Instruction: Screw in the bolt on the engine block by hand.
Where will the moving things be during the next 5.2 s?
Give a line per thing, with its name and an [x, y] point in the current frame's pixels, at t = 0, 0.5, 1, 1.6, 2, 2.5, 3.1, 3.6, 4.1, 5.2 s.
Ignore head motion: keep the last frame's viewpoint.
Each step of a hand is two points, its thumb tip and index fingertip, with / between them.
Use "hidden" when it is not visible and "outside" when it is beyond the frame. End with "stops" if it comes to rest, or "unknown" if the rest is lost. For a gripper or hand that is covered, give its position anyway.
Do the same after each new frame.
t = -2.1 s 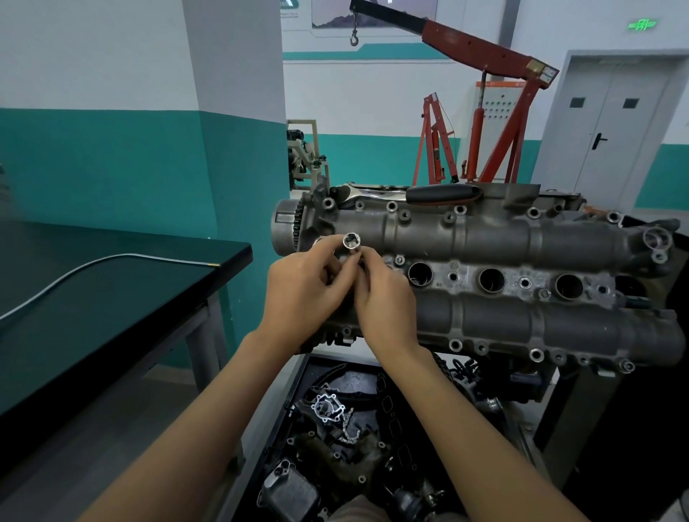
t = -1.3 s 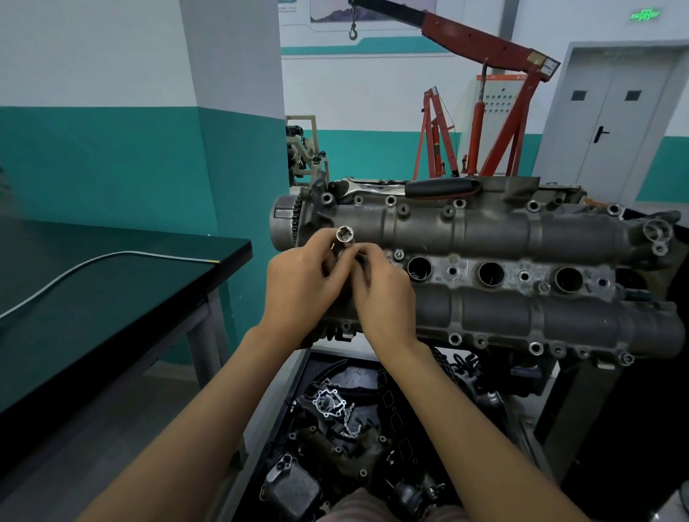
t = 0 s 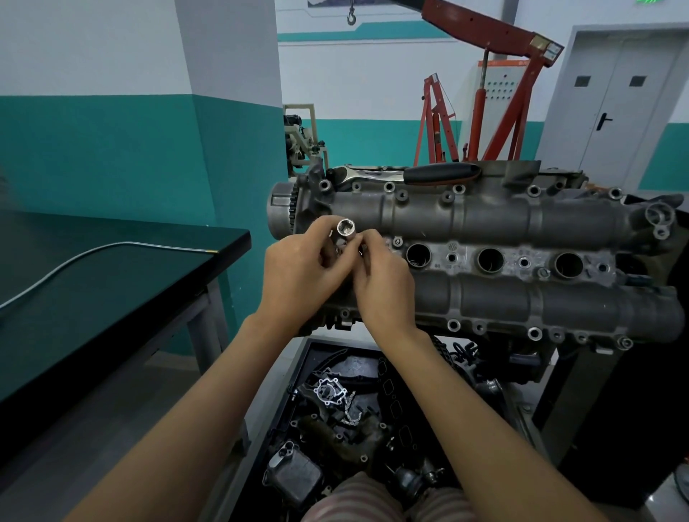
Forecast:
left hand: [357, 236]/[347, 227] [364, 233]/[332, 241] [352, 231]/[329, 238] [352, 229]/[329, 237] [356, 230]/[340, 229] [359, 235]/[331, 241] [359, 236]/[329, 242] [352, 233]/[335, 234] [349, 233]/[342, 225] [356, 236]/[338, 231]
right hand: [351, 245]/[352, 245] [349, 247]/[354, 251] [345, 246]/[351, 236] [345, 246]/[349, 231] [352, 243]/[347, 236] [348, 250]/[352, 244] [346, 250]/[353, 244] [347, 246]/[346, 235] [350, 244]/[343, 233] [352, 247]/[351, 248]

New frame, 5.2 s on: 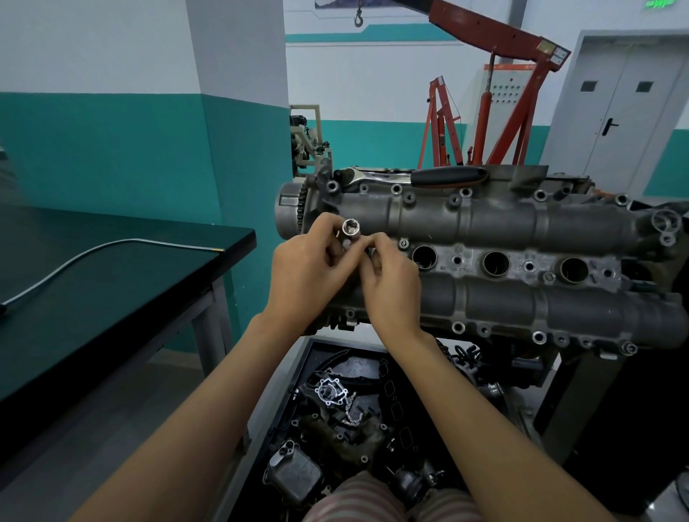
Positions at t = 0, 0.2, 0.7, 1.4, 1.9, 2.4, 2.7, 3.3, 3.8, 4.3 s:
right hand: [359, 248]/[358, 249] [358, 243]/[351, 233] [358, 250]/[361, 250] [359, 247]/[358, 250] [358, 249]/[358, 249] [355, 250]/[360, 249] [360, 244]/[354, 234] [362, 246]/[360, 241] [354, 250]/[364, 243] [360, 241]/[355, 231]

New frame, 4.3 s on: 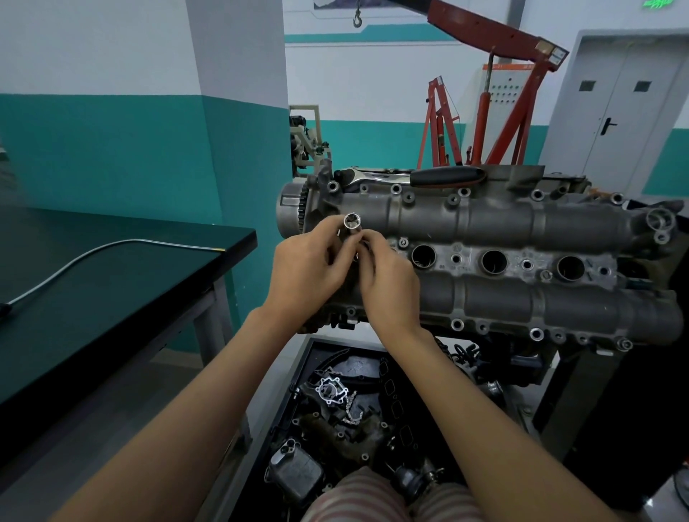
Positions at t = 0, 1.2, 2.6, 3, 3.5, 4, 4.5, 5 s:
chrome socket with extension bar: [352, 225] [352, 227] [343, 231] [345, 210] [359, 256] [393, 314] [348, 204] [363, 226]
left hand: [356, 232]/[350, 223] [364, 233]/[345, 232] [369, 222]/[356, 233] [367, 194]/[349, 227] [399, 250]/[377, 250] [347, 256]/[368, 253] [357, 210]/[357, 194] [368, 231]/[367, 227]
right hand: [360, 240]/[355, 230] [360, 243]/[353, 236] [364, 260]/[366, 232] [392, 242]/[367, 253] [343, 242]/[333, 234] [362, 264]/[359, 256] [366, 256]/[348, 256] [378, 250]/[372, 244]

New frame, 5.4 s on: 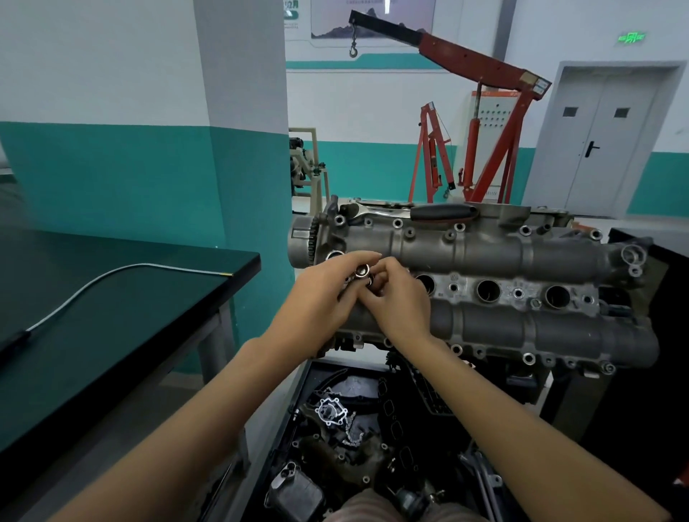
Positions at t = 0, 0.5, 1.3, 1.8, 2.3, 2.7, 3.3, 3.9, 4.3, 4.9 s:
chrome socket with extension bar: [363, 272] [370, 270] [364, 267] [360, 266] hidden hidden hidden [365, 273] [391, 337] [370, 363]
left hand: [362, 279]/[379, 254] [372, 262]/[365, 254] [379, 240]/[339, 266] [379, 253]/[330, 275] [383, 250]/[341, 264] [385, 255]/[341, 265] [368, 259]/[359, 288] [385, 271]/[382, 269] [410, 372]/[422, 415] [380, 352]/[397, 382]
right hand: [353, 281]/[367, 275] [364, 280]/[364, 283] [353, 284]/[367, 277] [354, 282]/[364, 272] [358, 283]/[369, 283] [356, 283]/[363, 271] [388, 278]/[394, 250] [379, 261]/[350, 283] [366, 276]/[365, 282] [386, 274]/[368, 294]

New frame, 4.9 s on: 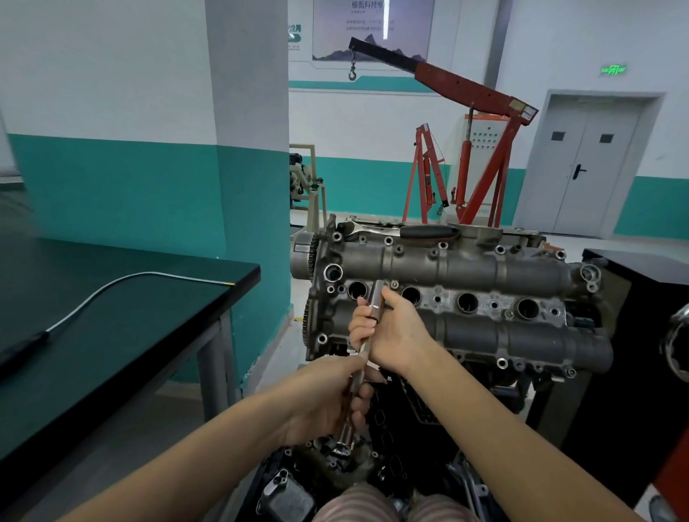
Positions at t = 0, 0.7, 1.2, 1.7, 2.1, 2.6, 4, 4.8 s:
chrome socket with extension bar: [362, 363] [351, 356] [347, 335] [343, 316] [354, 281] [352, 277] [361, 281] [357, 283]
left hand: [371, 353]/[384, 379] [359, 350]/[361, 364] unknown
right hand: [377, 286]/[361, 303] [358, 302]/[344, 311] unknown

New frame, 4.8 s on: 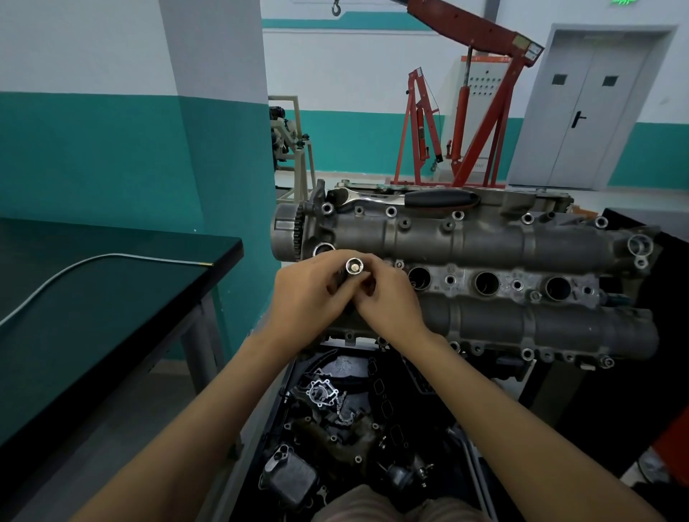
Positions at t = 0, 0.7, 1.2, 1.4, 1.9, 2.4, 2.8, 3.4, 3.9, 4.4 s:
left hand: [361, 270]/[369, 257] [365, 254]/[340, 264] [374, 262]/[345, 274] [371, 274]/[368, 260] [373, 269]/[348, 264] [360, 257]/[361, 249] [388, 246]/[332, 272] [380, 249]/[329, 264] [352, 255]/[350, 258] [360, 258]/[348, 260]
right hand: [350, 279]/[343, 266] [345, 275]/[349, 258] [350, 277]/[361, 282] [350, 278]/[355, 279] [339, 281]/[349, 269] [350, 274]/[348, 277] [352, 279]/[357, 283] [350, 275]/[356, 281] [351, 277]/[361, 284] [349, 281]/[357, 280]

